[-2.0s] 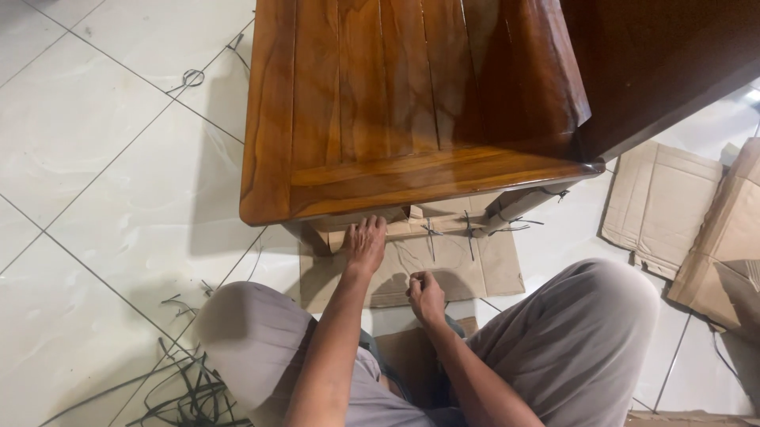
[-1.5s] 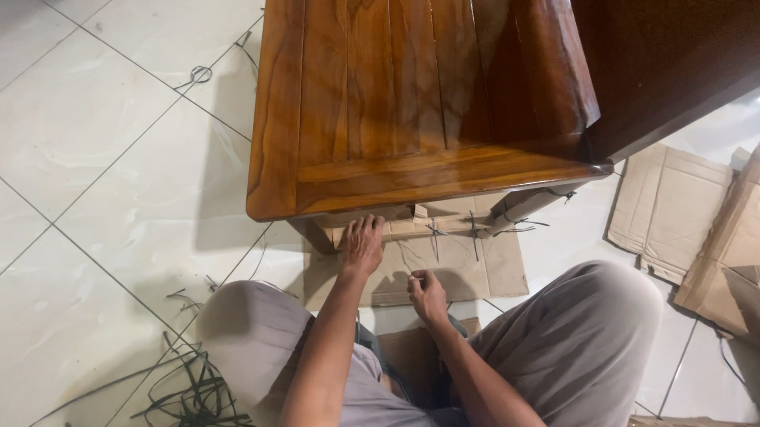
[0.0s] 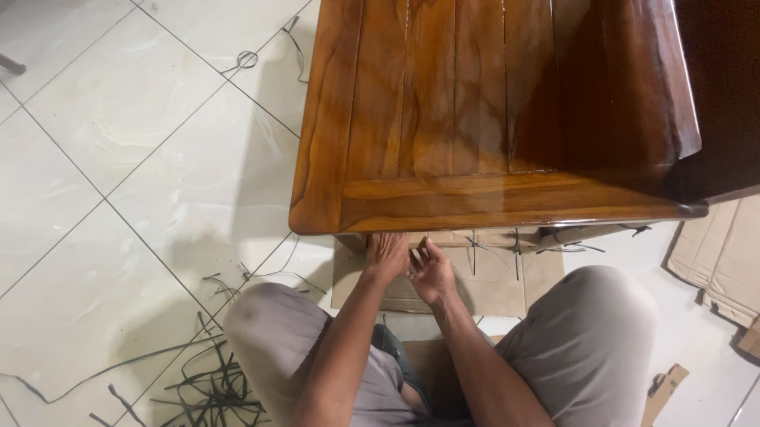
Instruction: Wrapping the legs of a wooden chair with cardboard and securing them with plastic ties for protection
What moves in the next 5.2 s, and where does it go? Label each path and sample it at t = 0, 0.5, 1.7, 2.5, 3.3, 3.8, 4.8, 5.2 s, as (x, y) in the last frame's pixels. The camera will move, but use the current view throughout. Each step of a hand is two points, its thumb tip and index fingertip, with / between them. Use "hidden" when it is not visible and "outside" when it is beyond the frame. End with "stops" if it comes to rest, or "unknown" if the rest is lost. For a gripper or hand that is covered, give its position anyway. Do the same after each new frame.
left hand: (404, 248)/(402, 239) (409, 257)/(404, 237) (396, 250)/(391, 231) (388, 276)/(390, 243) (297, 324)/(300, 316) (319, 363)/(319, 351) (311, 349)/(309, 351) (325, 346)/(322, 343)
right hand: (427, 240)/(423, 238) (427, 240)/(424, 241) (416, 276)/(422, 277) (391, 295)/(396, 297) (354, 353)/(347, 346) (343, 358)/(339, 351) (340, 352)/(340, 325) (326, 416)/(322, 420)

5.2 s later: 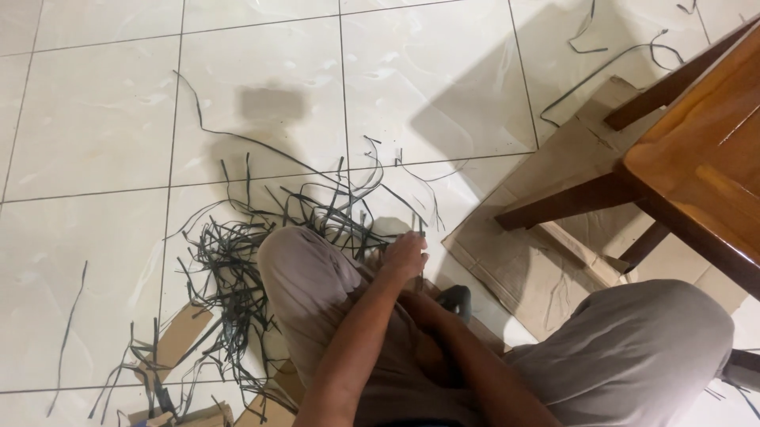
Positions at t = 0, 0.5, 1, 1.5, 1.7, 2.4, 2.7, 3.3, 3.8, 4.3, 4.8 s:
black plastic tie: (376, 173) (376, 173) (376, 173) (369, 190) (369, 190) (446, 234) (475, 265) (526, 280) (536, 268) (527, 251) (525, 245)
left hand: (426, 254)/(423, 250) (380, 216)/(369, 214) (361, 243)/(354, 252) (371, 220)/(366, 214) (373, 216)/(368, 210) (453, 228)/(444, 213) (474, 281)/(470, 265) (538, 253)/(550, 247) (534, 238)/(544, 232) (520, 236)/(546, 221) (515, 236)/(546, 219)
right hand: (395, 298)/(386, 299) (404, 297)/(399, 294) (416, 292)/(410, 286) (420, 293)/(413, 287) (426, 294)/(419, 287) (471, 233)/(462, 231) (493, 241)/(490, 240) (537, 278)/(525, 274) (534, 269)/(531, 278) (538, 251)/(539, 249) (536, 249)/(539, 250)

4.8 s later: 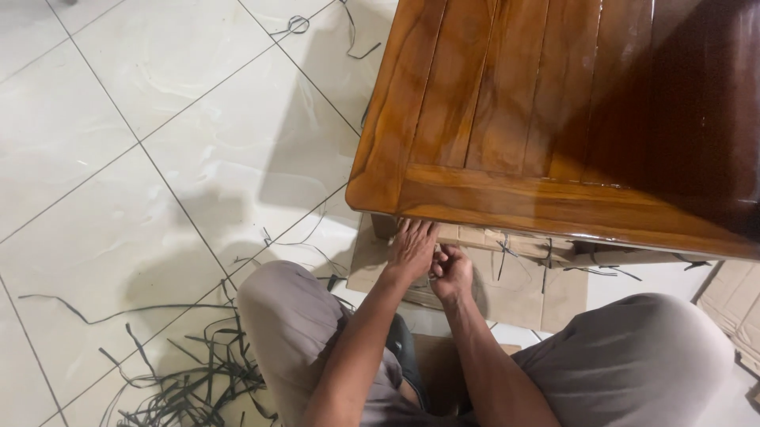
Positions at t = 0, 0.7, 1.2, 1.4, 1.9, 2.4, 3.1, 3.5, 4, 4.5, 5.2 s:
black plastic tie: (437, 249) (444, 250) (439, 251) (438, 251) (462, 252) (458, 252) (450, 246) (446, 240) stops
left hand: (425, 245)/(439, 216) (432, 242)/(427, 230) (430, 245)/(425, 239) (431, 247)/(425, 238) (433, 246)/(431, 236) (443, 245)/(435, 235) (456, 228)/(443, 213) (452, 226)/(436, 211) (449, 233)/(448, 229) (445, 244)/(442, 245) (441, 250)/(443, 248)
right hand: (447, 247)/(450, 246) (453, 248)/(453, 245) (445, 245)/(447, 247) (446, 246)/(447, 248) (470, 273)/(473, 273) (462, 247)/(465, 252) (451, 244)/(455, 244) (449, 245)/(452, 247) (446, 254)/(439, 253) (445, 264)/(443, 256) (459, 244)/(455, 248)

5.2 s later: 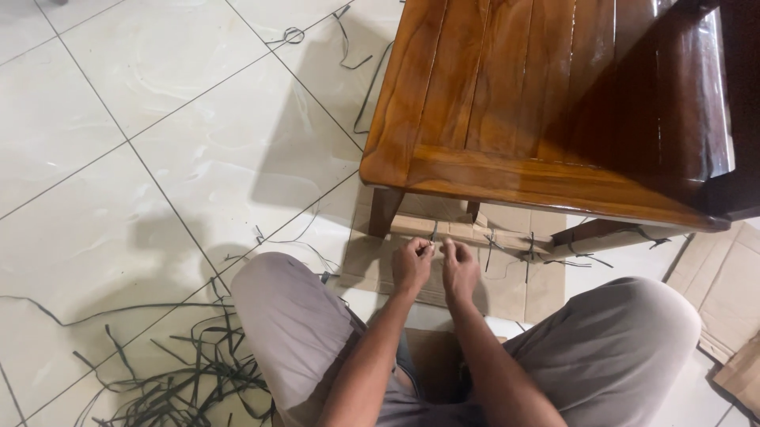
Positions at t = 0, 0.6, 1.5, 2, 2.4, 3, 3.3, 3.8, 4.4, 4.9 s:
left hand: (429, 250)/(431, 248) (421, 253)/(421, 245) (424, 243)/(422, 242) (427, 238)/(430, 242) (428, 241)/(431, 245) (420, 249)/(423, 245) (418, 240)/(418, 242) (414, 220)/(416, 218) (420, 222)/(417, 230) (423, 221)/(420, 228)
right hand: (446, 243)/(443, 248) (433, 239)/(435, 237) (427, 246)/(423, 246) (429, 247)/(424, 251) (431, 246)/(432, 249) (429, 245)/(429, 248) (432, 245)/(431, 248) (428, 258)/(426, 260) (428, 238)/(425, 244) (434, 231)/(427, 239)

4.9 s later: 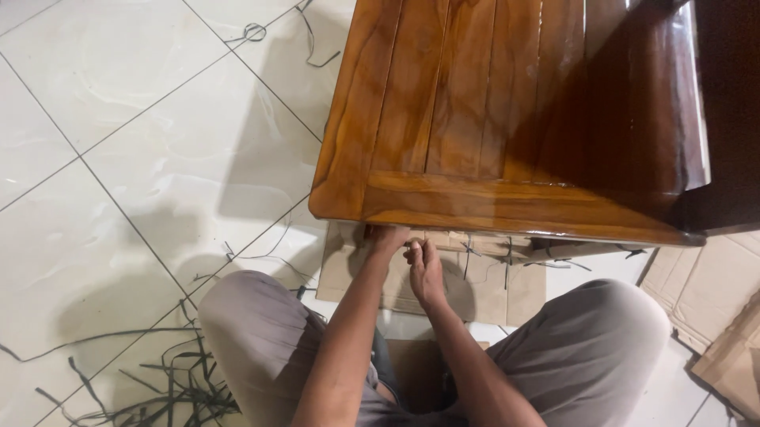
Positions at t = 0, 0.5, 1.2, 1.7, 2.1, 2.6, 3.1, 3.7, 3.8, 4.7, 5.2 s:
left hand: (405, 225)/(403, 232) (407, 231)/(397, 230) (407, 233)/(405, 228) (403, 231)/(401, 229) (405, 235)/(405, 207) (406, 238)/(405, 232) (407, 236)/(405, 234) (403, 237)/(407, 234) (405, 239)/(407, 237) (402, 230)/(401, 227) (400, 229)/(399, 227)
right hand: (416, 240)/(410, 248) (428, 244)/(425, 250) (406, 262)/(408, 255) (407, 250)/(406, 246) (411, 245)/(409, 248) (415, 239)/(417, 240) (412, 239)/(414, 238) (411, 239)/(414, 240) (412, 238)/(415, 240) (413, 248)/(413, 246) (411, 259)/(410, 254)

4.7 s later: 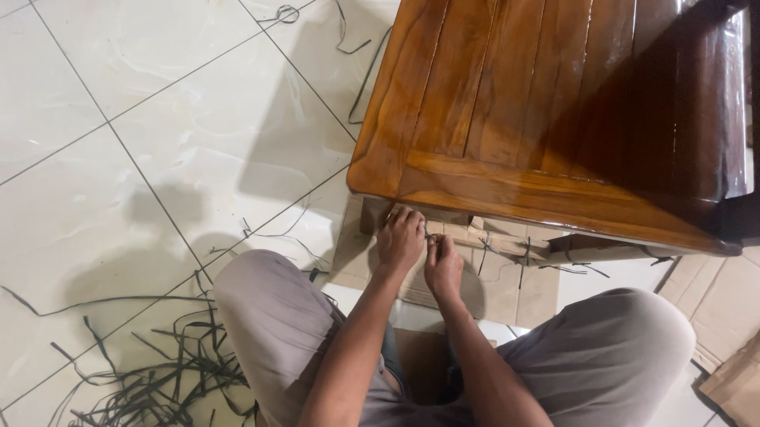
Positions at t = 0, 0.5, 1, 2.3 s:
glossy wooden chair: (546, 104) (546, 104) (546, 104) (559, 89)
left hand: (421, 224)/(420, 222) (419, 223)/(418, 221) (418, 221)/(416, 218) (340, 153)/(355, 134)
right hand: (431, 243)/(430, 242) (427, 254)/(426, 249) (428, 259)/(425, 253) (634, 202)/(615, 208)

